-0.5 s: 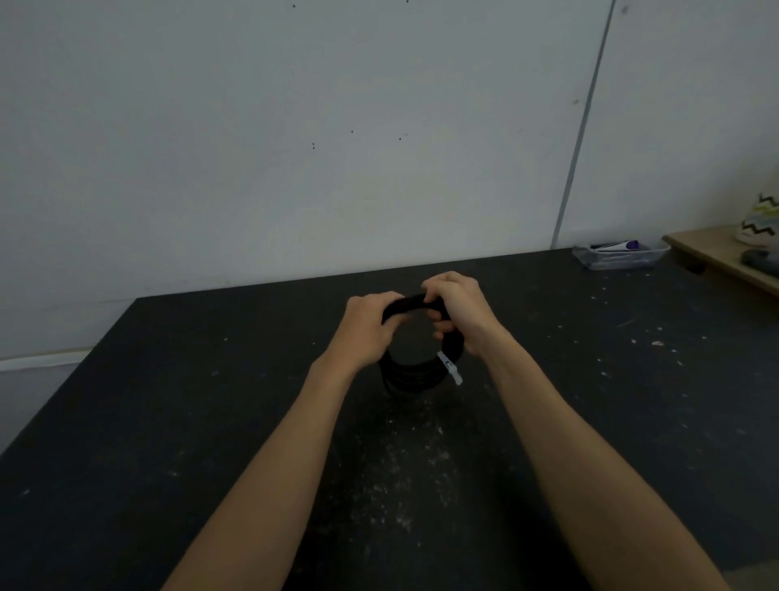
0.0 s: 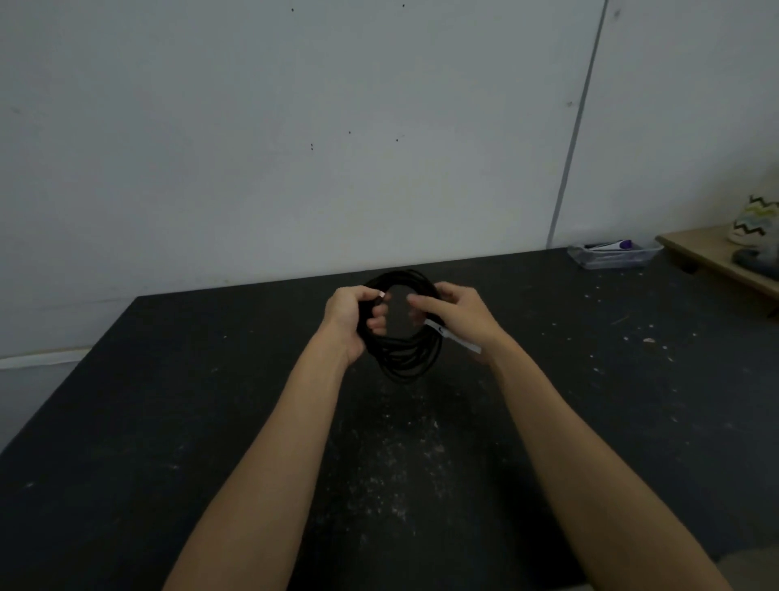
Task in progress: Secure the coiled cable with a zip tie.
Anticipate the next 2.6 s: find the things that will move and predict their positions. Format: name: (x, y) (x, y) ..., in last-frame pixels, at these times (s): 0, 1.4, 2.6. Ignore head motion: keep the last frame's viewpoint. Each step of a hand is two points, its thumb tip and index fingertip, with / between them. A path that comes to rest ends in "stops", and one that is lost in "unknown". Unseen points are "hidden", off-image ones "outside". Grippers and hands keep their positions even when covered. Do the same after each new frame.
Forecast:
coiled black cable with white zip tie: (402, 323) (423, 312) (501, 262)
left hand: (378, 298)/(387, 301) (398, 294)/(409, 296) (491, 264)/(476, 259)
right hand: (411, 293)/(412, 302) (442, 295)/(438, 302) (521, 266)/(525, 258)

